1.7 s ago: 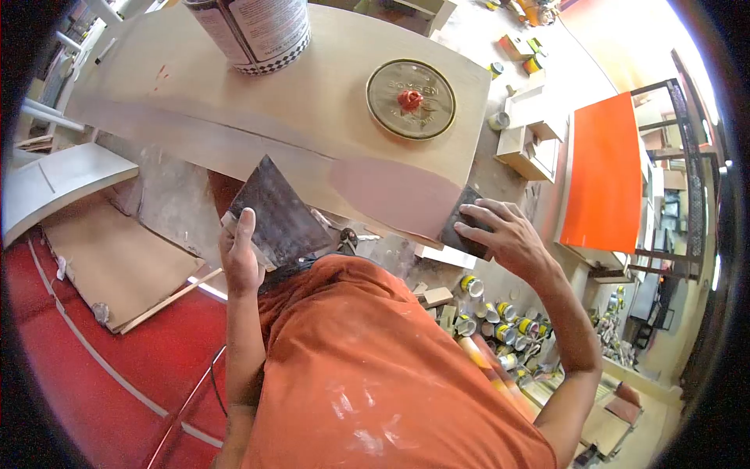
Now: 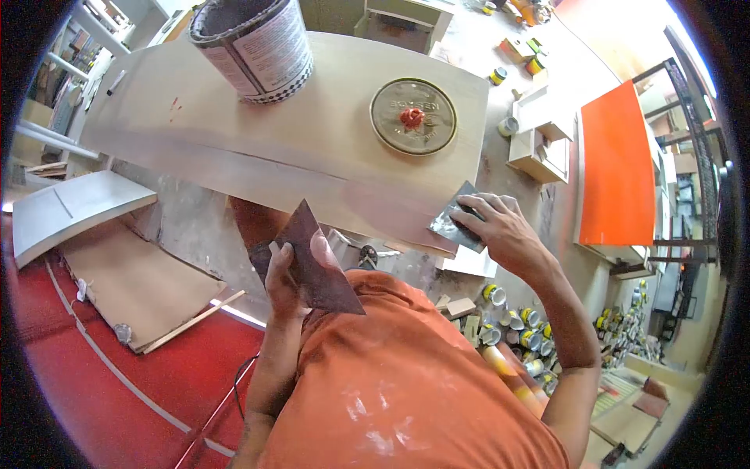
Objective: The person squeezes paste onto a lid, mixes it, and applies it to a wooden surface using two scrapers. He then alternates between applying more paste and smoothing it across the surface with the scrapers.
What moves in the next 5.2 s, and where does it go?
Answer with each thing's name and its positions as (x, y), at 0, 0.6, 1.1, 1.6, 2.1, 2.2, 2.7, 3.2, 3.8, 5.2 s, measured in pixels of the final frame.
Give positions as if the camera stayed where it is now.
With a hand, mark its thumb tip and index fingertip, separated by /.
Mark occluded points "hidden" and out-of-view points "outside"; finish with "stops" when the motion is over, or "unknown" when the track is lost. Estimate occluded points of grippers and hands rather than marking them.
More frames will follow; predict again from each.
wide metal scraper: (316, 260) (372, 258) (251, 275) (264, 259) (274, 250) (279, 248) (388, 272) (279, 265) hidden (317, 253)
small dark metal scraper: (461, 218) (430, 280) (340, 198) (421, 226) (475, 233) (491, 236) (423, 271) (351, 197) (478, 234) (427, 228)
left hand: (293, 243)/(296, 225) (332, 237)/(369, 224) (204, 277)/(217, 236) (223, 256)/(241, 227) (234, 244)/(250, 217) (239, 242)/(255, 215) (340, 254)/(372, 234) (237, 267)/(250, 229) unknown
right hand: (483, 236)/(458, 215) (415, 309)/(420, 276) (369, 210)/(330, 204) (443, 241)/(409, 244) (494, 252)/(468, 250) (507, 251)/(481, 252) (405, 302)/(410, 277) (381, 221)/(346, 208) (498, 253)/(475, 243) (443, 242)/(422, 199)

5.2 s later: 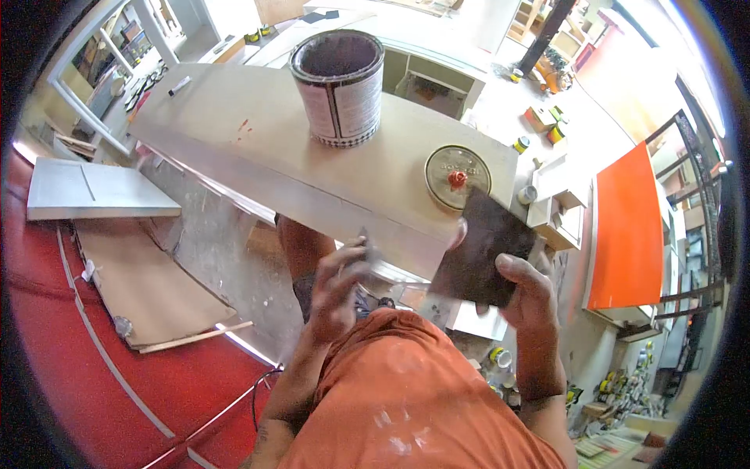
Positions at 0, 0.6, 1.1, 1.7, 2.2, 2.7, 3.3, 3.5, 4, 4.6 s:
wide metal scraper: (387, 272) (301, 281) (322, 270) (389, 282) (358, 298) (353, 288) (395, 286) (403, 276) (331, 285) (336, 277)
small dark metal scraper: (484, 250) (413, 231) (470, 254) (476, 273) (399, 231) (460, 252) (505, 266) (444, 288) (400, 231) (490, 268)
left hand: (355, 279)/(362, 262) (296, 298)/(286, 275) (312, 284)/(305, 260) (354, 260)/(381, 249) (310, 288)/(329, 270) (316, 274)/(334, 261) (361, 266)/(383, 257) (383, 263)/(405, 245) (293, 279)/(305, 249) (308, 268)/(316, 240)
right hand: (496, 256)/(479, 232) (431, 251)/(405, 233) (490, 273)/(463, 257) (475, 300)/(470, 272) (424, 248)/(398, 233) (483, 268)/(457, 254) (519, 285)/(507, 265) (440, 313)/(440, 274) (417, 251)/(395, 240) (507, 289)/(484, 278)

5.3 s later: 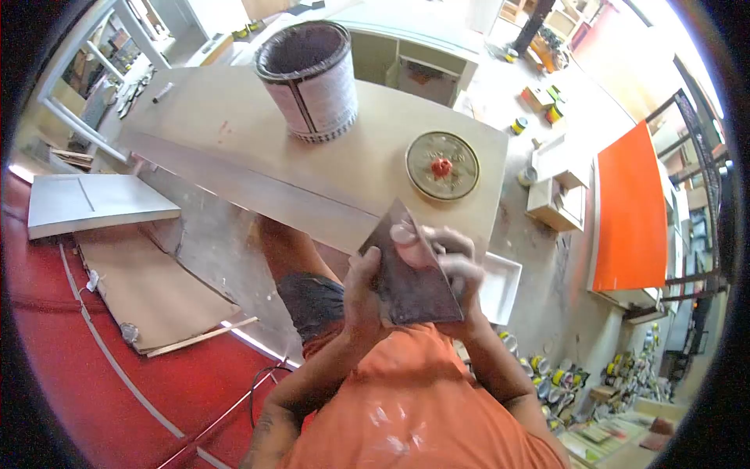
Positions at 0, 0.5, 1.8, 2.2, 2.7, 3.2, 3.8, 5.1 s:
wide metal scraper: (407, 270) (340, 248) (284, 297) (290, 280) (321, 270) (317, 304) (304, 284) (283, 270)
small dark metal scraper: (443, 260) (416, 264) (312, 204) (370, 219) (352, 239) (276, 183) (383, 219) (331, 261)
left hand: (370, 252)/(398, 235) (316, 263)/(327, 239) (264, 303)/(274, 294) (258, 285)/(272, 272) (286, 264)/(305, 247) (286, 297)/(310, 277) (274, 276)/(287, 257) (311, 302)/(284, 271)
right hand: (428, 291)/(440, 266) (437, 263)/(434, 252) (332, 198)/(306, 200) (397, 221)/(361, 214) (366, 262)/(336, 236) (298, 179)/(276, 179) (406, 225)/(378, 216) (345, 257)/(323, 243)

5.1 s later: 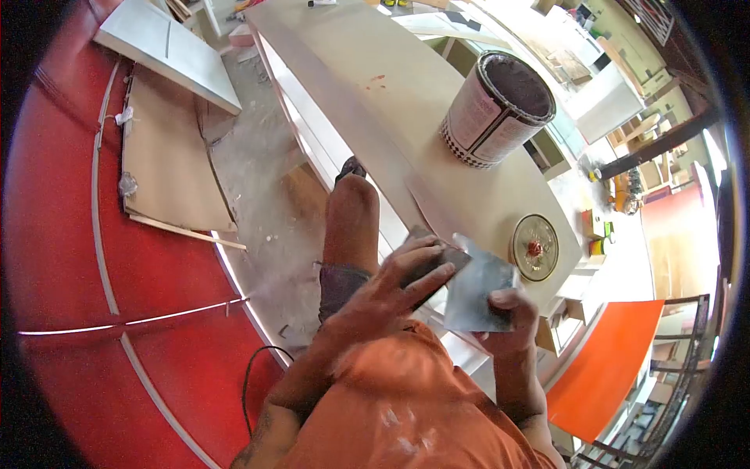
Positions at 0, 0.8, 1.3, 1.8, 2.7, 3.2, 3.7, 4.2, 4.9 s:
wide metal scraper: (431, 267) (309, 284) (327, 267) (336, 255) (418, 314) (374, 292) (393, 283) (448, 299) (411, 324)
small dark metal scraper: (482, 287) (412, 189) (445, 235) (474, 268) (429, 193) (443, 224) (483, 286) (523, 314) (402, 179)
left hand: (427, 307)/(448, 274) (307, 291)/(307, 264) (327, 280)/(323, 253) (328, 273)/(322, 246) (380, 300)/(410, 289) (342, 273)/(359, 261) (366, 256)/(383, 244) (425, 271)/(447, 261) (383, 306)/(407, 297)
right hand: (503, 293)/(480, 267) (432, 191)/(406, 185) (465, 251)/(438, 237) (490, 290)/(465, 274) (445, 209)/(426, 187) (455, 242)/(434, 222) (496, 311)/(477, 285) (509, 338)/(522, 320) (420, 192)/(405, 174)

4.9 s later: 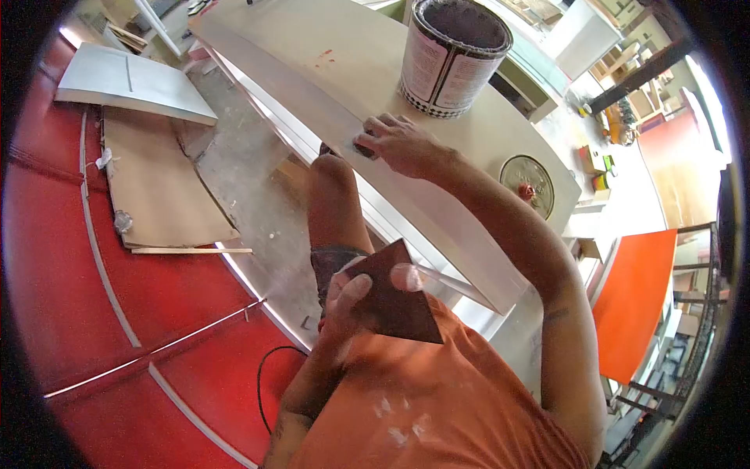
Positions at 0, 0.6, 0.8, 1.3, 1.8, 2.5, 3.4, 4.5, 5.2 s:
wide metal scraper: (394, 295) (362, 265) (381, 265) (402, 267) (501, 330) (528, 286) (435, 258) (466, 250) (465, 274)
small dark metal scraper: (362, 147) (482, 255) (499, 274) (546, 304) (526, 264) (566, 357) (575, 175) (596, 181) (525, 213)
left hand: (359, 281)/(386, 267) (334, 244)/(350, 226) (356, 239)/(367, 217) (376, 232)/(396, 225) (479, 299)/(490, 285) (503, 310)/(538, 312) (415, 226)/(432, 223) (448, 213)/(465, 213) (439, 231)/(461, 224)
right hand: (384, 155)/(364, 141) (491, 281)/(475, 258) (509, 299)/(493, 276) (552, 328)/(543, 306) (509, 285)/(525, 261) (578, 359)/(576, 331) (577, 190)/(574, 184) (599, 197)/(594, 185) (519, 226)/(529, 203)

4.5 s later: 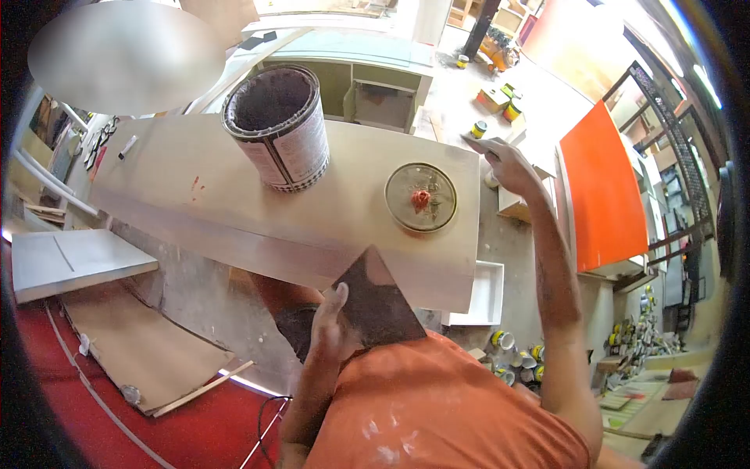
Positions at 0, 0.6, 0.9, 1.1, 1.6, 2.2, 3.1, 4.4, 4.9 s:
wide metal scraper: (375, 303) (367, 337) (338, 342) (349, 342) (299, 350) (331, 369) (252, 362) (269, 381) (276, 393)
small dark metal scraper: (478, 144) (410, 238) (404, 285) (371, 236) (349, 328) (383, 379) (247, 287) (251, 257) (191, 237)
left hand: (339, 285)/(359, 271) (319, 323)/(346, 295) (297, 336)/(313, 309) (322, 346)/(323, 324) (300, 367)/(288, 344) (309, 371)/(325, 345) (265, 377)/(254, 358) (284, 394)/(258, 377) (290, 406)/(267, 394)
right hand: (489, 158)/(479, 148) (410, 253)/(407, 227) (383, 275)/(370, 271) (391, 231)/(380, 233) (357, 329)/(352, 313) (399, 392)/(375, 374) (254, 299)/(247, 285) (262, 238)/(241, 250) (199, 223)/(190, 232)

